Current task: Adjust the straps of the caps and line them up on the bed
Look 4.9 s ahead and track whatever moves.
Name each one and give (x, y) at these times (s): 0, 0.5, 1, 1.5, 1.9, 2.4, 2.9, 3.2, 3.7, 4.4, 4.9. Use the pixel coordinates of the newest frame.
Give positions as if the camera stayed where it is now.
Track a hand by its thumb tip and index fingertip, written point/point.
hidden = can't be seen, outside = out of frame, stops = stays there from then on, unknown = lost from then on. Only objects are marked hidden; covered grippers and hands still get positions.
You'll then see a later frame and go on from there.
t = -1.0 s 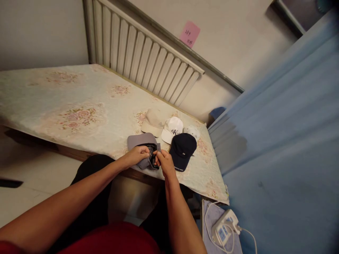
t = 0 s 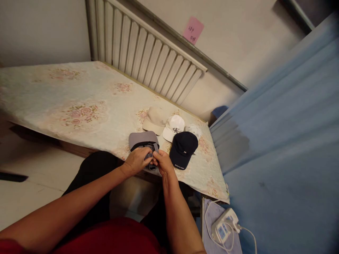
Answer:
left hand: (151, 157)/(152, 156) (148, 155)/(149, 152) (147, 155)/(149, 151) (148, 155)/(150, 152) (148, 155)/(150, 152) (148, 156)/(149, 157) (148, 155)/(145, 156) (148, 156)/(143, 157) (145, 159)/(141, 159) (143, 157)/(139, 156) (141, 158)/(137, 157)
right hand: (154, 152)/(154, 156) (158, 150)/(157, 150) (155, 153)/(154, 156) (153, 154)/(152, 157) (151, 152)/(151, 155) (149, 155)/(148, 151) (149, 159)/(147, 155) (148, 162)/(147, 157) (149, 161)/(148, 157) (158, 156)/(158, 151) (161, 153)/(158, 151)

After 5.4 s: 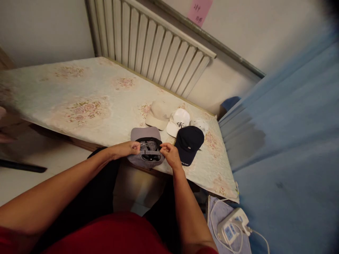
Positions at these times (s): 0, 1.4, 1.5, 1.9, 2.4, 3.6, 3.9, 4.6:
left hand: (142, 153)/(138, 152) (143, 154)/(140, 153) (143, 155)/(140, 154) (144, 155)/(140, 155) (140, 155)/(138, 155) (144, 154)/(139, 156) (145, 149)/(141, 153) (144, 159)/(144, 159)
right hand: (162, 151)/(160, 147) (152, 155)/(151, 150) (149, 156)/(148, 150) (147, 157)/(144, 152) (147, 157)/(145, 152) (147, 157)/(145, 153) (149, 155)/(150, 153) (152, 155)/(148, 154)

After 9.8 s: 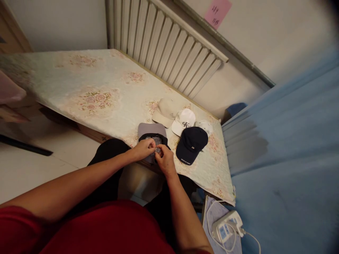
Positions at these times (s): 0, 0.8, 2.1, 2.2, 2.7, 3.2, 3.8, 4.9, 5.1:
gray baseball cap with white lettering: (153, 143) (152, 143) (151, 143) (151, 143) (151, 144) (153, 143) (162, 156) (147, 150) (155, 147)
left hand: (155, 149)/(154, 149) (146, 150)/(146, 149) (153, 152)/(150, 154) (153, 152)/(149, 154) (147, 160)/(150, 154) (144, 148)/(144, 151) (161, 119)/(166, 119) (152, 129)/(159, 134) (157, 135)/(161, 135)
right hand: (158, 153)/(155, 148) (157, 154)/(154, 149) (158, 150)/(156, 154) (159, 150)/(156, 154) (160, 152)/(158, 155) (164, 156)/(163, 157) (199, 148)/(182, 146) (163, 164)/(158, 156) (168, 158)/(166, 150)

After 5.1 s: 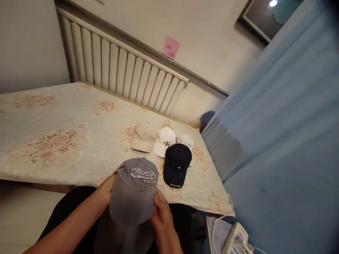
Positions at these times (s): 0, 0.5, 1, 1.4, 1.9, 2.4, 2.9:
gray baseball cap with white lettering: (135, 189) (155, 143) (150, 157) stops
left hand: (136, 171)/(142, 168) (145, 144)/(146, 142) (140, 158)/(140, 155) (132, 173)/(135, 166) (128, 181)/(130, 173) (128, 177)/(129, 155) (128, 178)/(132, 157)
right hand: (154, 196)/(150, 186) (165, 155)/(164, 153) (160, 168)/(159, 171) (160, 179)/(162, 176) (162, 189)/(162, 185) (165, 181)/(172, 162) (165, 182)/(169, 164)

